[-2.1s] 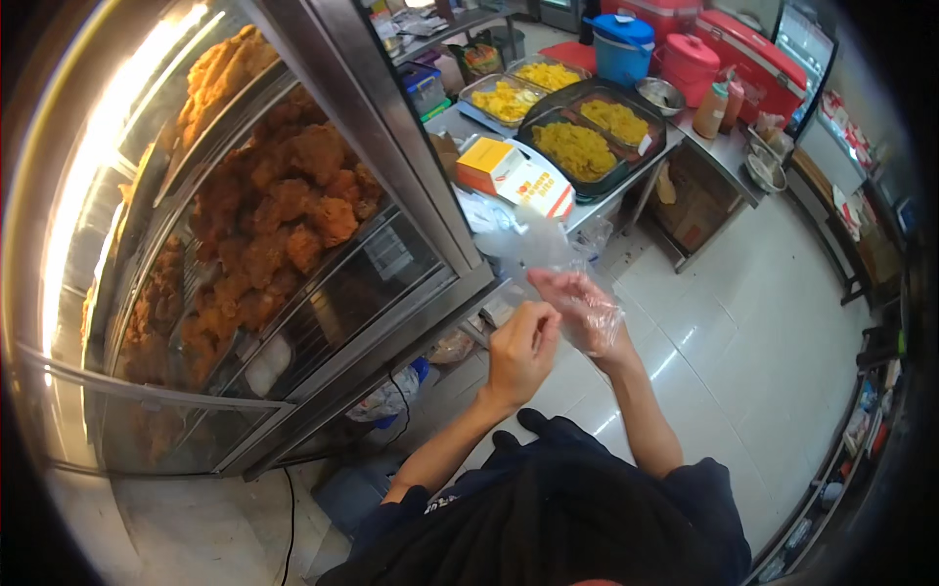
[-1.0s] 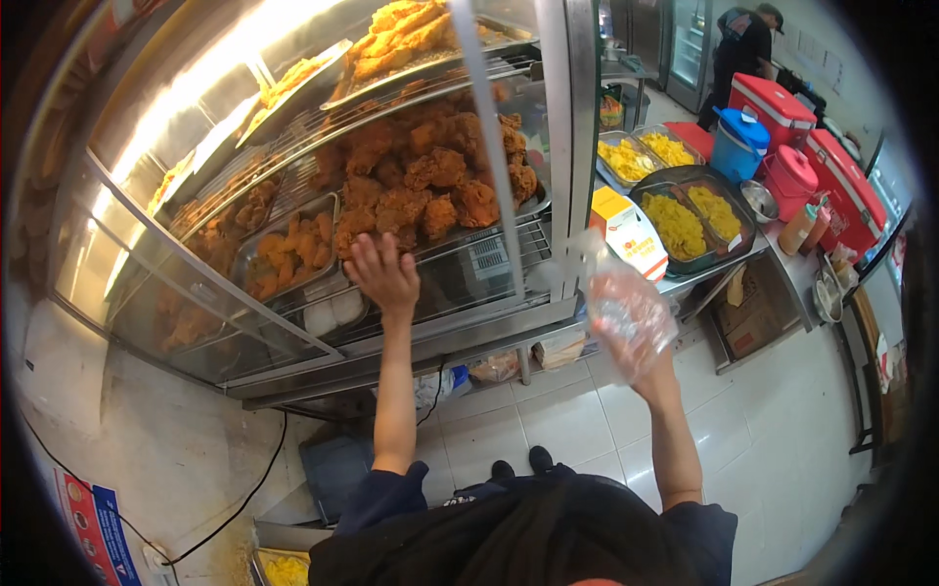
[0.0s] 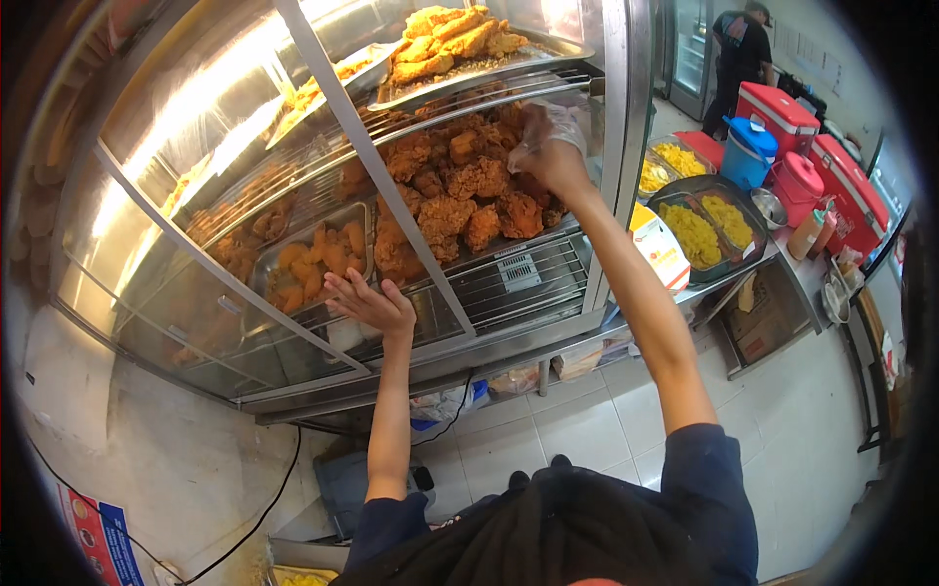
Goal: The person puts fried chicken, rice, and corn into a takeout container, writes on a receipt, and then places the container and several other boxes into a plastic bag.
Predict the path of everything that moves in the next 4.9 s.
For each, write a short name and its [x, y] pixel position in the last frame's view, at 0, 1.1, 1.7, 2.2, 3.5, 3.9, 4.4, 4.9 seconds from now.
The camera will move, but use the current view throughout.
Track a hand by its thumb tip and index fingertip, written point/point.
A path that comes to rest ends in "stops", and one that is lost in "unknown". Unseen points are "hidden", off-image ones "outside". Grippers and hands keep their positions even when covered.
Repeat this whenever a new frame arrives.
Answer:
sliding glass cabinet door: hidden [387, 380] [377, 414] [377, 414] [377, 414] hidden hidden hidden
fried chicken piece: [531, 176] [521, 426] outside outside outside outside hidden hidden
right hand: [516, 154]/[523, 114] [478, 535]/[429, 502] outside outside outside outside unknown

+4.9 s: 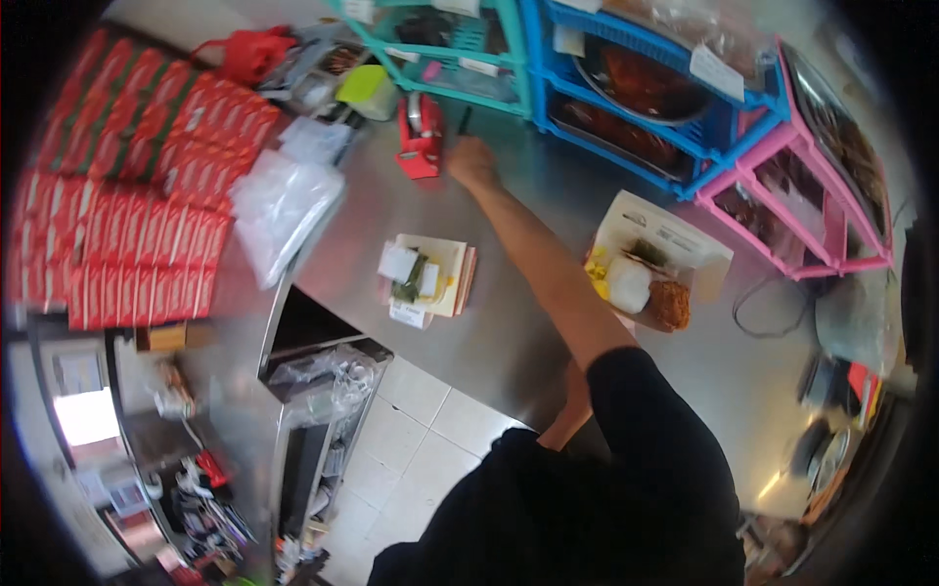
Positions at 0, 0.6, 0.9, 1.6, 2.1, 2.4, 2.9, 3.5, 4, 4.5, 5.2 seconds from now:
fried chicken piece: [669, 303] [669, 303] [669, 303] [655, 268] [654, 254] [654, 254] [654, 254] [654, 254] hidden hidden hidden
red and white takeout box: [651, 268] [651, 268] [651, 268] [630, 248] [626, 244] [626, 244] [626, 244] [625, 247] [626, 263] [621, 254] [635, 273]
long order receipt: [620, 353] [600, 339] [592, 349] [594, 334] stops
black pen: [464, 123] [672, 343] [648, 308] [621, 266] [627, 379] [610, 363] [620, 374] [634, 334] stops
left hand: [611, 354]/[593, 333] [589, 365]/[577, 340] [575, 371]/[566, 345] [571, 328]/[558, 266] [575, 363]/[565, 364] [573, 364]/[564, 367] [574, 363]/[564, 365] [564, 211]/[551, 198] [572, 239]/[570, 229] [581, 283]/[601, 252] [652, 448]/[661, 433]
right hand: [450, 150]/[459, 149] [638, 340]/[649, 334] [646, 325]/[649, 329] [614, 287]/[617, 291] [615, 352]/[614, 349] [596, 342]/[602, 343] [597, 360]/[604, 366] [700, 236]/[710, 226] [681, 287]/[685, 264] [642, 305]/[651, 273] [627, 536]/[632, 532]

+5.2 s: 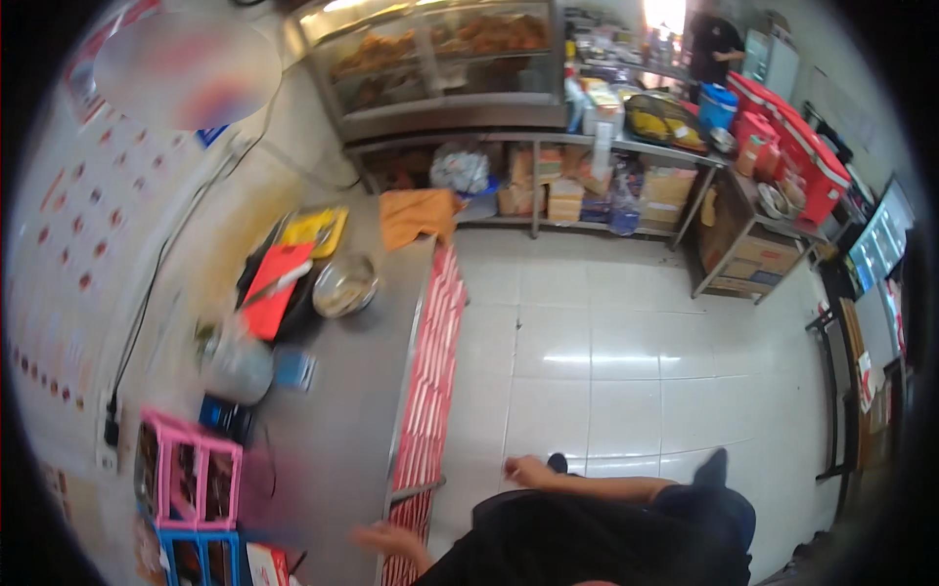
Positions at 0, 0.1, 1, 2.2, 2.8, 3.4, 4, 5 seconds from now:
small white printed label: hidden hidden [616, 171] [621, 162] [588, 295] [288, 558] [286, 567] [282, 575]
left hand: [379, 525]/[359, 527] [467, 454]/[445, 449] [613, 161]/[612, 160] [617, 162]/[618, 163] [497, 405]/[480, 402] [286, 577]/[264, 576] [292, 574]/[268, 570] [299, 579]/[272, 572]
right hand: [506, 478]/[503, 473] [557, 407]/[560, 408] [623, 151]/[624, 150] [625, 169]/[630, 161] [591, 297]/[590, 296] [291, 556]/[289, 549] [282, 559]/[277, 552] [285, 567]/[279, 566]

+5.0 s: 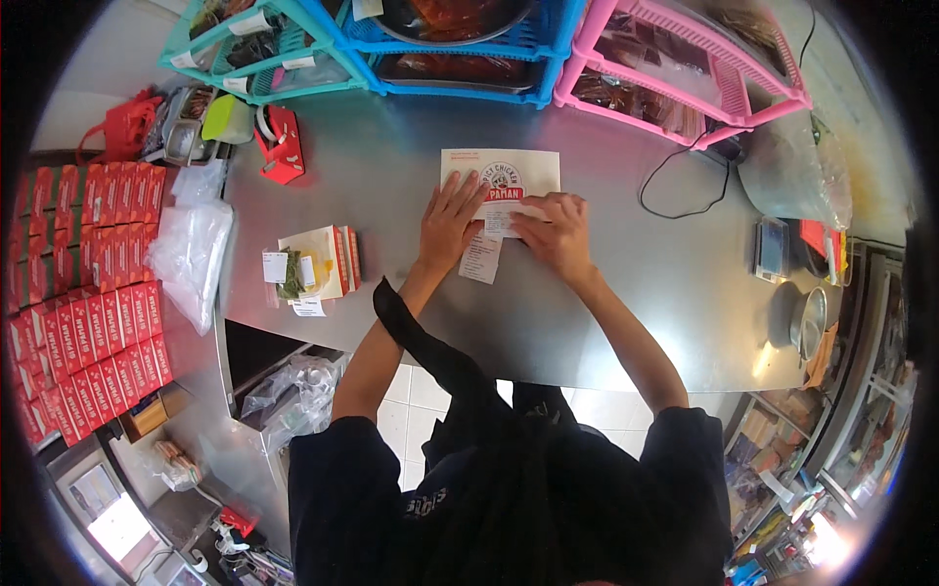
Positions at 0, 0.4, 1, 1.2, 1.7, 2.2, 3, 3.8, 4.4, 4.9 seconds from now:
clear plastic carrier bag: hidden hidden hidden [170, 265] [139, 242] [174, 266] [269, 271] [254, 286] [255, 300] [256, 301]
small box with yellow lettering: [315, 262] [315, 262] [315, 262] [315, 262] [315, 262] [315, 262] [315, 262] [287, 243] [318, 249] [337, 245]
small box with yellow lettering: hidden hidden hidden hidden hidden hidden hidden [292, 249] [258, 241] [258, 241]
small yellow sauce tub: [308, 268] [308, 268] [308, 268] [308, 268] [308, 268] [308, 268] [308, 268] [236, 229] stops
labelled packet of greens: [283, 271] [283, 271] hidden hidden hidden hidden [355, 146] [363, 172] stops
printed paper receipt: [308, 306] [308, 306] [308, 306] [308, 306] [308, 306] [308, 306] [308, 306] [243, 277] [213, 283] [213, 283]
left hand: [482, 226]/[489, 186] [488, 221]/[493, 184] [337, 418]/[348, 406] [182, 469]/[186, 456] [120, 313]/[132, 296] [122, 308]/[117, 293] [250, 297]/[244, 291] [230, 310]/[225, 308] [229, 323]/[224, 327] [243, 325]/[239, 325]
right hand: [523, 228]/[523, 220] [509, 227]/[510, 219] [203, 215]/[217, 202] [170, 239]/[168, 225] [69, 247]/[72, 251] [99, 259]/[103, 242] [361, 175]/[359, 128] [248, 248]/[230, 217] [264, 239]/[269, 188] [337, 282]/[328, 222]

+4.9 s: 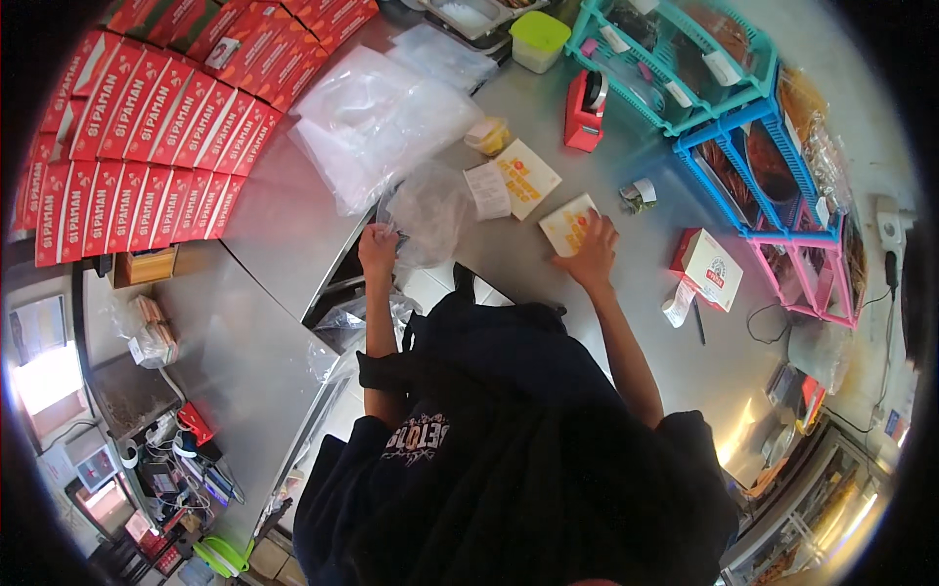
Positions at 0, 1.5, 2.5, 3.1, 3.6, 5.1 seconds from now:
clear plastic carrier bag: [428, 217] [466, 254] [441, 214] [441, 214] [419, 234] [447, 208]
small box with yellow lettering: [572, 227] [467, 250] [432, 220] [432, 220] [438, 214] [449, 214]
printed paper receipt: [489, 190] [485, 205] [579, 190] [584, 157] stops
left hand: [398, 233]/[386, 230] [452, 250]/[433, 233] [585, 141]/[555, 117] [509, 144]/[486, 118] [385, 214]/[368, 207] [405, 224]/[410, 232]
right hand: [556, 258]/[590, 209] [489, 206]/[494, 192] [584, 204]/[595, 208] [588, 198]/[597, 199] [469, 222]/[490, 212] [443, 242]/[424, 202]

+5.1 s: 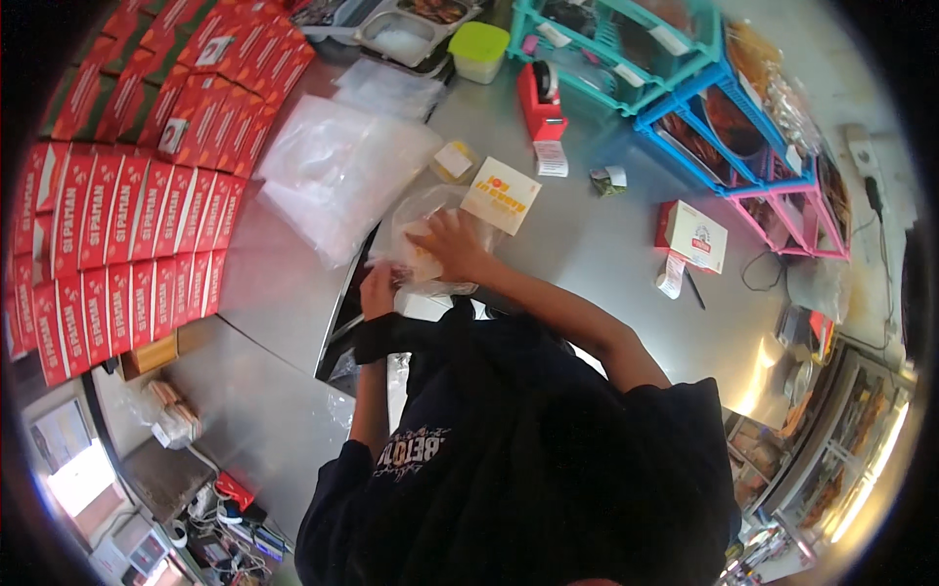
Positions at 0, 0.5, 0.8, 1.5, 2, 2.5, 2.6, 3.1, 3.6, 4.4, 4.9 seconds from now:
clear plastic carrier bag: [428, 239] [409, 253] [428, 255] [401, 256] [417, 234] [438, 210] [444, 210] [436, 219] [427, 216] [442, 213] [415, 225]
small box with yellow lettering: [502, 196] [502, 196] [498, 201] [422, 252] [422, 250] [453, 222] [460, 220] [440, 237] stops
small yellow sauce tub: [455, 161] [455, 161] [455, 161] [455, 161] [455, 161] [455, 161] [455, 161] [455, 161] [471, 110] [447, 228] hidden
labelled packet of greens: [609, 180] [609, 180] [609, 180] [609, 180] [609, 180] [609, 180] [609, 180] [609, 180] [609, 180] [608, 186] [379, 217]
left hand: [391, 265]/[398, 270] [312, 264]/[334, 258] [330, 268]/[349, 254] [319, 263]/[359, 244] [272, 228]/[314, 194] [347, 188]/[373, 175] [345, 225]/[357, 210] [421, 225]/[342, 221] [350, 228]/[354, 220] [339, 221]/[346, 195] [325, 219]/[330, 206]
right hand: [432, 271]/[405, 237] [428, 259]/[417, 236] [503, 216]/[522, 170] [440, 251]/[431, 210] [537, 177]/[524, 172] [438, 212]/[437, 194] [442, 216]/[445, 193] [445, 137]/[452, 146] [476, 125]/[493, 120] [604, 176]/[604, 160] [399, 239]/[382, 225]

